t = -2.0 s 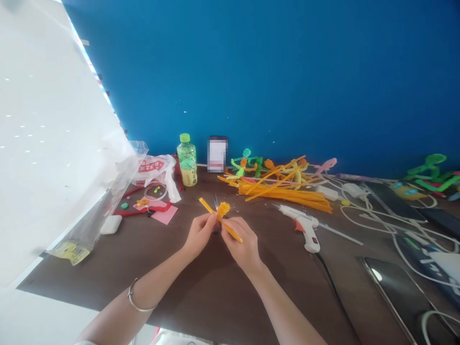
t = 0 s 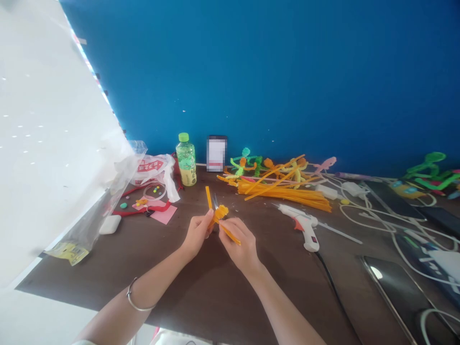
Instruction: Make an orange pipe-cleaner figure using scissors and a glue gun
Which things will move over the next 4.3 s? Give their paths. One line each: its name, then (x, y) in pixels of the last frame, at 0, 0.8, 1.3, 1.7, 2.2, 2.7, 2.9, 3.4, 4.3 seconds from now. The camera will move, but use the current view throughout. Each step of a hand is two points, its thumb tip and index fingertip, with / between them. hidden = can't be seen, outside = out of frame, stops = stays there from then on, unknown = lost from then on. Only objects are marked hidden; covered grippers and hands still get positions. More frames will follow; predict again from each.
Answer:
left hand: (211, 211)/(205, 233) (214, 213)/(215, 224) (218, 217)/(219, 226) (220, 219)/(218, 228) (219, 218)/(220, 228) (217, 216)/(219, 221) (217, 216)/(218, 216) (215, 214)/(213, 230) (212, 210)/(215, 224)
right hand: (224, 229)/(217, 224) (228, 220)/(227, 213) (226, 219)/(225, 218) (225, 220)/(224, 220) (225, 222)/(223, 224) stops

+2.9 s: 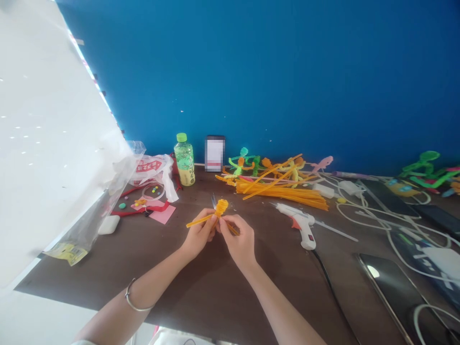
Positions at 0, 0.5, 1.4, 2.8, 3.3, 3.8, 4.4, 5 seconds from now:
orange pipe-cleaner figure: (218, 213) (218, 214) (217, 215) (211, 210) (210, 210) (208, 211) (211, 208) (210, 206)
left hand: (215, 215)/(216, 215) (213, 214)/(212, 229) (210, 209)/(213, 223) (212, 210)/(209, 221) (210, 208)/(207, 222) (208, 208)/(208, 223) (213, 211)/(212, 216) (207, 207)/(210, 219)
right hand: (223, 220)/(220, 223) (222, 221)/(219, 223) (222, 221)/(219, 223) (225, 218)/(223, 218) (225, 218)/(223, 219) (224, 219)/(223, 219) (230, 213)/(227, 214) (235, 210)/(232, 212)

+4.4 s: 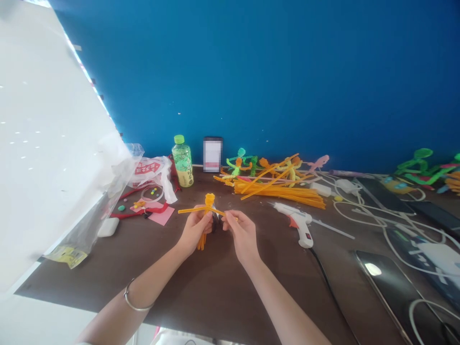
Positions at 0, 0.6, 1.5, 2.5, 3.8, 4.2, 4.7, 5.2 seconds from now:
orange pipe-cleaner figure: (208, 209) (208, 207) (202, 205) (218, 218) (217, 218) (203, 204) (200, 201) (198, 201)
left hand: (211, 211)/(210, 217) (204, 207)/(208, 219) (203, 205)/(204, 216) (216, 220)/(213, 232) (215, 218)/(212, 232) (206, 208)/(210, 213) (201, 204)/(205, 207) (196, 200)/(197, 215)
right hand: (227, 213)/(225, 214) (232, 210)/(230, 212) (240, 209)/(232, 208) (223, 217)/(224, 209) (222, 217)/(224, 210) (230, 212)/(229, 207) (251, 197)/(244, 194) (251, 180)/(236, 175)

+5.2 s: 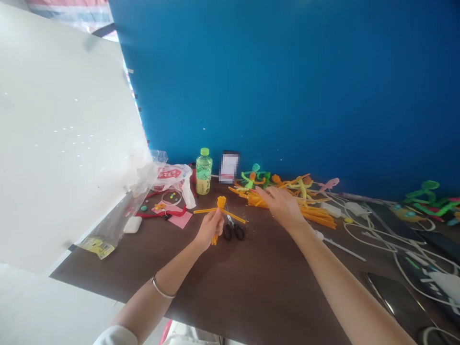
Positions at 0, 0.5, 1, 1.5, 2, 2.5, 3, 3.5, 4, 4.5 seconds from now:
orange pipe-cleaner figure: (221, 209) (226, 213) (229, 214) (228, 214) (229, 215) (231, 222) (241, 237) (228, 221) (226, 215) (226, 216)
long orange pipe cleaner: hidden hidden (277, 244) (278, 247) (280, 252) hidden hidden hidden (273, 254) (268, 254)
left hand: (220, 208)/(219, 222) (226, 213)/(226, 226) (226, 214)/(228, 225) (225, 214)/(226, 216) (226, 214)/(226, 218) (229, 217)/(227, 225) (241, 236)/(241, 242) (229, 220)/(228, 227) (223, 214)/(225, 219) (223, 214)/(224, 220)
right hand: (270, 195)/(256, 189) (243, 210)/(236, 211) (234, 218)/(229, 221) (237, 221)/(230, 221) (236, 221)/(233, 223) (238, 226)/(234, 230) (246, 229)/(244, 232) (234, 218)/(235, 223) (233, 227)/(228, 223) (234, 227)/(229, 223)

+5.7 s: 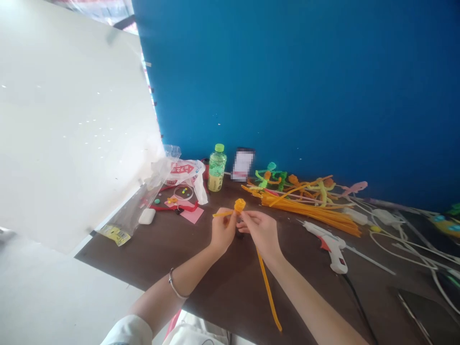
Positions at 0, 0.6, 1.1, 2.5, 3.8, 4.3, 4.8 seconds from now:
orange pipe-cleaner figure: (238, 211) (234, 211) (241, 213) (249, 226) (239, 218) (242, 221) (244, 212)
long orange pipe cleaner: (263, 268) (235, 240) (240, 244) (299, 243) (281, 239) (287, 237) (287, 236)
left hand: (236, 211)/(238, 215) (238, 211)/(238, 216) (242, 214)/(243, 217) (246, 227)/(246, 230) (241, 216)/(241, 224) (246, 222)/(244, 227) (248, 212)/(244, 217)
right hand: (240, 211)/(241, 213) (239, 215)/(238, 214) (249, 223)/(245, 217) (258, 224)/(259, 228) (250, 230)/(240, 226) (254, 224)/(247, 222) (254, 218)/(250, 215)

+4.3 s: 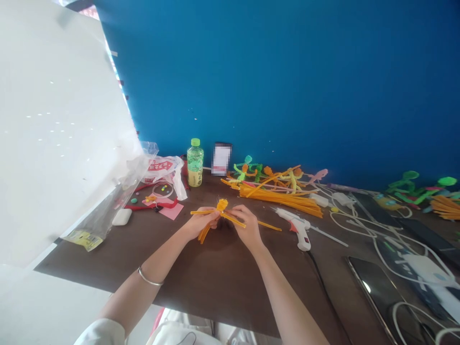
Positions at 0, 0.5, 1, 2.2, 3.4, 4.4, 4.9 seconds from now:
orange pipe-cleaner figure: (218, 212) (221, 203) (226, 208) (226, 203) (218, 198) stops
long orange pipe cleaner: (259, 222) (260, 222) (272, 225) (262, 230) (249, 229) stops
left hand: (221, 212)/(220, 217) (224, 203)/(221, 208) (228, 211)/(225, 214) (229, 203)/(227, 207) (223, 197)/(221, 201) stops
right hand: (230, 214)/(224, 212) (231, 208)/(227, 206) (237, 211)/(235, 212) (234, 207)/(233, 210) unknown

